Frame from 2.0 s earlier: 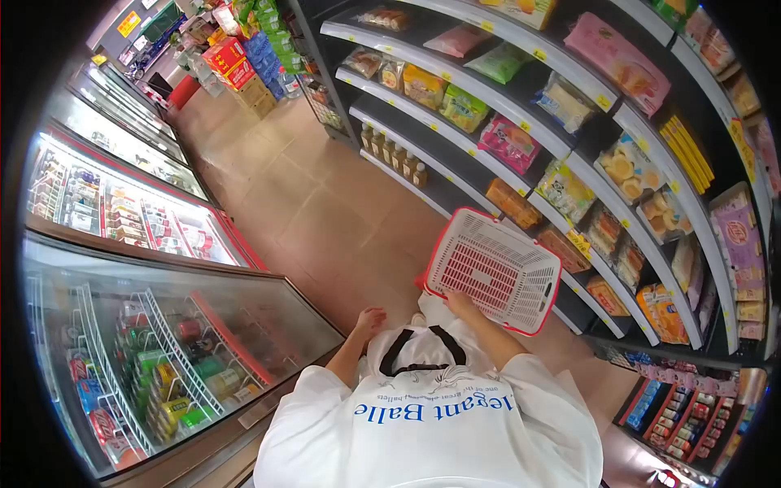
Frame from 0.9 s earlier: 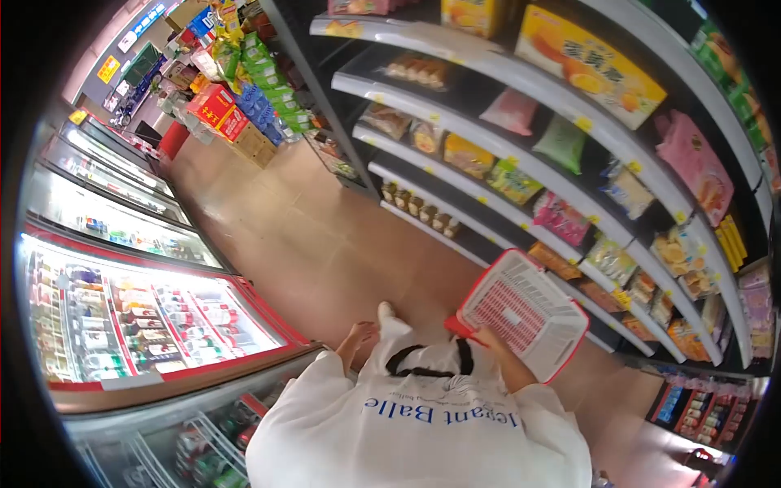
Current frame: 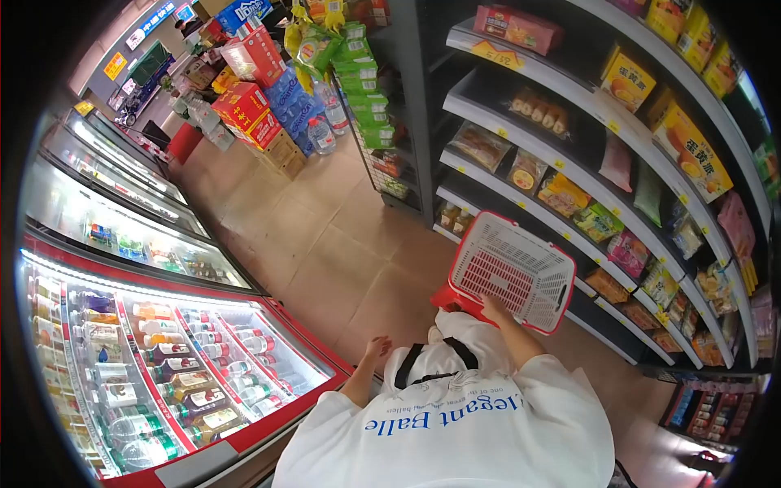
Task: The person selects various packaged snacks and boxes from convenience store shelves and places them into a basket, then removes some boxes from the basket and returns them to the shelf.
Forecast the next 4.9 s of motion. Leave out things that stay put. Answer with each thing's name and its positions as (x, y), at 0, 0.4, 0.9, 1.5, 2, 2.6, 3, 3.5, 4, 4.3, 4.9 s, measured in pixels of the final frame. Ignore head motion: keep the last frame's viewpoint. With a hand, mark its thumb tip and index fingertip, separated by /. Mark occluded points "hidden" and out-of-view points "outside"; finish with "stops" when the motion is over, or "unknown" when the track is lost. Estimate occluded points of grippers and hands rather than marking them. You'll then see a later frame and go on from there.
white shopping basket with red rim: (510, 273) (479, 257) (479, 260) (479, 260) (480, 262) (453, 250) (419, 232) (409, 227) stops
pink sachima snack packet: (517, 29) (517, 29) (517, 29) (517, 29) (517, 29) (517, 29) (517, 29) (517, 29) (517, 29) (511, 32) (526, 58)
left hand: (385, 337)/(389, 336) (372, 345)/(374, 344) (414, 265)/(411, 261) (410, 264)/(413, 259) (413, 264)/(419, 264) (391, 253)/(393, 255) (354, 237)/(354, 241) (364, 245)/(366, 246) (453, 59)/(456, 51) (486, 6)/(475, 3) (502, 20)/(495, 17)
right hand: (483, 305)/(481, 298) (499, 302)/(498, 298) (487, 307)/(486, 303) (504, 308)/(516, 305) (477, 317)/(490, 309) (460, 310)/(461, 297) (451, 297)/(455, 281) (434, 281)/(441, 272) (541, 46)/(556, 34) (528, 43)/(545, 30) (554, 76)/(566, 72)

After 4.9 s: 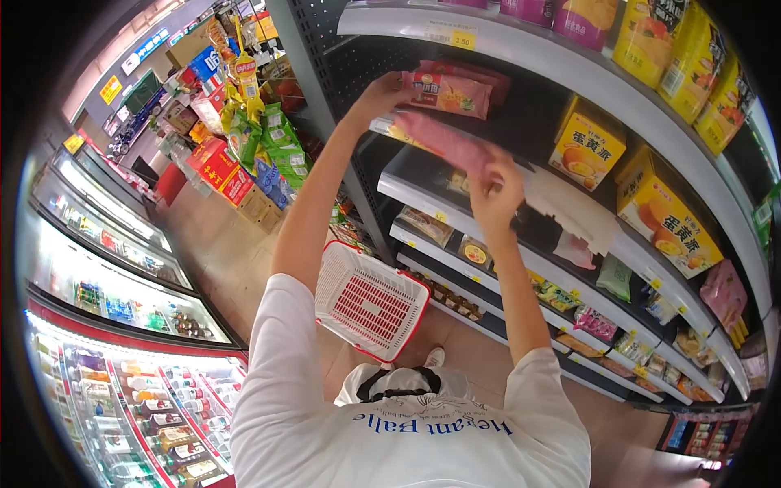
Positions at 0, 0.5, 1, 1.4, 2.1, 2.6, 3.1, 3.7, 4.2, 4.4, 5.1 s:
pink sachima snack packet: (443, 142) (416, 282) (380, 296) hidden hidden hidden hidden hidden hidden hidden hidden
pink sachima snack packet: (447, 94) (426, 145) (354, 289) (338, 298) (357, 274) stops
pink sachima snack packet: (469, 73) (469, 73) (469, 73) (469, 73) (469, 73) (469, 73) (469, 73) (469, 73) (454, 88) (463, 96) (413, 184)
pink sachima snack packet: hidden hidden hidden hidden hidden hidden hidden hidden hidden (452, 69) (465, 78)
left hand: (417, 89)/(415, 82) (394, 159)/(383, 139) (341, 283)/(344, 280) (324, 289)/(331, 292) (334, 272)/(340, 273) (346, 310)/(349, 311) (334, 287)/(340, 286) (358, 155)/(365, 151) (415, 71)/(415, 65) (422, 88)/(426, 71) (454, 78)/(445, 70)
right hand: (472, 169)/(485, 164) (436, 290)/(443, 272) (381, 298)/(386, 289) (348, 303)/(352, 298) (361, 281)/(368, 279) (367, 282)/(377, 284) (373, 296)/(379, 294) (398, 171)/(405, 153) (453, 95)/(473, 93) (464, 103)/(489, 97) (428, 200)/(444, 182)

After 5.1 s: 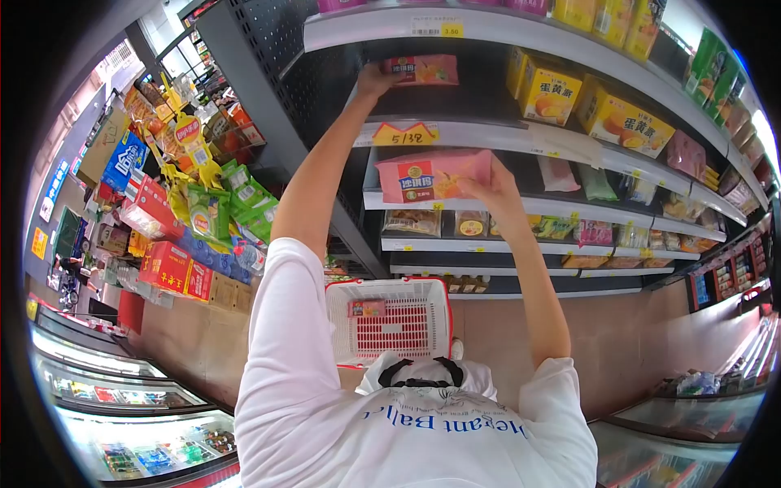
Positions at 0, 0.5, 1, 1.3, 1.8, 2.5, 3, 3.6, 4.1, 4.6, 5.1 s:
pink sachima snack packet: (436, 176) (430, 203) hidden hidden hidden hidden hidden hidden hidden hidden hidden
pink sachima snack packet: (420, 70) (395, 95) (373, 289) (364, 325) (355, 303) stops
left hand: (405, 74)/(390, 70) (366, 96)/(358, 86) (348, 297)/(345, 287) (345, 335)/(348, 331) (340, 351)/(342, 347) (325, 355)/(320, 345) (324, 355)/(319, 345) (328, 355)/(322, 349) (348, 358)/(351, 361) stops
right hand: (463, 181)/(466, 162) (463, 214)/(465, 197) (395, 284)/(402, 269) (378, 321)/(380, 320) (370, 306)/(372, 306) (371, 307)/(380, 307) (371, 306)/(383, 303) (393, 283)/(390, 280) (406, 75)/(418, 68) (408, 63)/(433, 52) (420, 69)/(434, 68)

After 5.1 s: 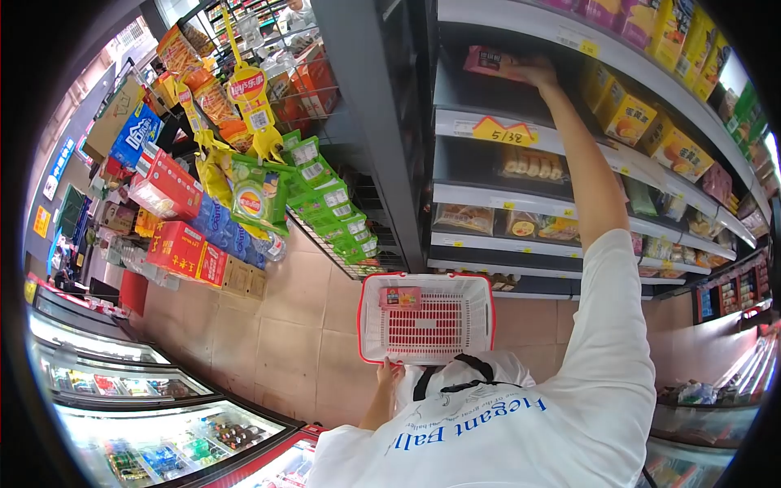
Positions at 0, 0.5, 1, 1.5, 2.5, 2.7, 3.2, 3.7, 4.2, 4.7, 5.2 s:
pink sachima snack packet: (498, 63) (502, 71) (423, 278) (398, 293) stops
small yellow egg-pie box: (626, 117) (626, 117) (626, 117) (626, 117) (626, 117) (626, 117) (626, 117) (626, 117) (632, 117) (594, 202) (545, 244)
left hand: (386, 356)/(392, 359) (387, 356)/(390, 359) (388, 355)/(393, 360) (387, 357)/(391, 361) (390, 358)/(395, 366) (390, 358)/(396, 364) (401, 346)/(399, 358) (534, 279)/(536, 277) (561, 236)/(565, 226) (609, 237)/(587, 186) (566, 263)/(542, 231)
right hand: (505, 66)/(515, 66) (523, 94)/(531, 79) (439, 273)/(435, 266) (411, 294)/(411, 291) (425, 310)/(428, 305) (450, 326)/(452, 323) (594, 247)/(589, 235) (649, 120)/(659, 100) (650, 131)/(658, 118) (647, 216)/(650, 188) (624, 93)/(642, 78)

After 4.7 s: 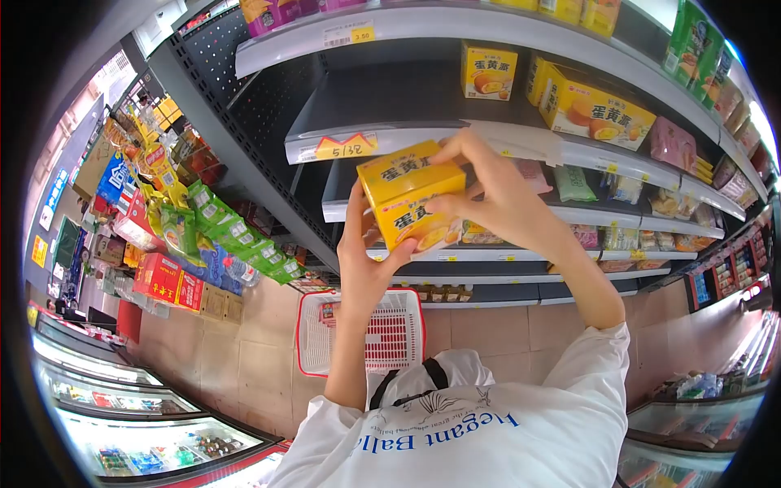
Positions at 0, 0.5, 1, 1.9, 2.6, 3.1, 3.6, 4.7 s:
small yellow egg-pie box: (414, 198) (393, 252) (389, 255) (335, 324) (332, 346) (333, 335) stops
small yellow egg-pie box: (488, 72) (488, 71) (487, 74) (380, 317) (357, 343) (356, 333) stops
small yellow egg-pie box: hidden hidden hidden (453, 70) hidden hidden hidden (476, 62)
left hand: (412, 235)/(367, 184) (381, 271)/(366, 240) (368, 263)/(370, 249) (320, 329)/(320, 316) (326, 347)/(325, 343) (326, 335)/(324, 332) (325, 340)/(331, 339) (370, 360)/(372, 356)
right hand: (436, 199)/(444, 160) (495, 63)/(514, 37) (494, 81)/(507, 49) (370, 301)/(375, 287) (354, 345)/(358, 327) (356, 341)/(358, 322) (354, 339)/(359, 320) (489, 61)/(495, 32)

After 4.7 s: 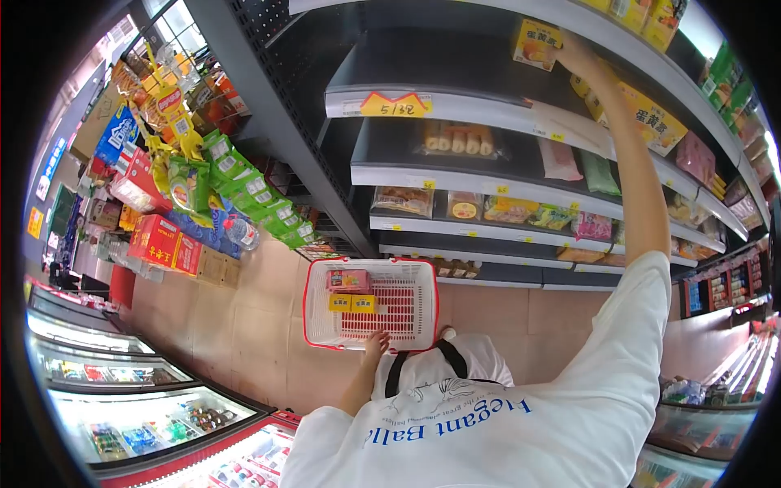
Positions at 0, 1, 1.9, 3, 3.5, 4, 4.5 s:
small yellow egg-pie box: (537, 45) (536, 47) (377, 307) (335, 296) stops
left hand: (380, 332)/(382, 328) (368, 340)/(371, 338) (354, 293)/(361, 295) (324, 307)/(325, 302) (345, 312)/(347, 311) (448, 278)/(454, 275) (477, 260)/(482, 255)
right hand: (547, 46)/(555, 21) (553, 65)/(556, 26) (379, 298)/(384, 284) (344, 305)/(350, 286) (434, 275)/(436, 262) (684, 172)/(693, 164) (674, 133)/(671, 124)

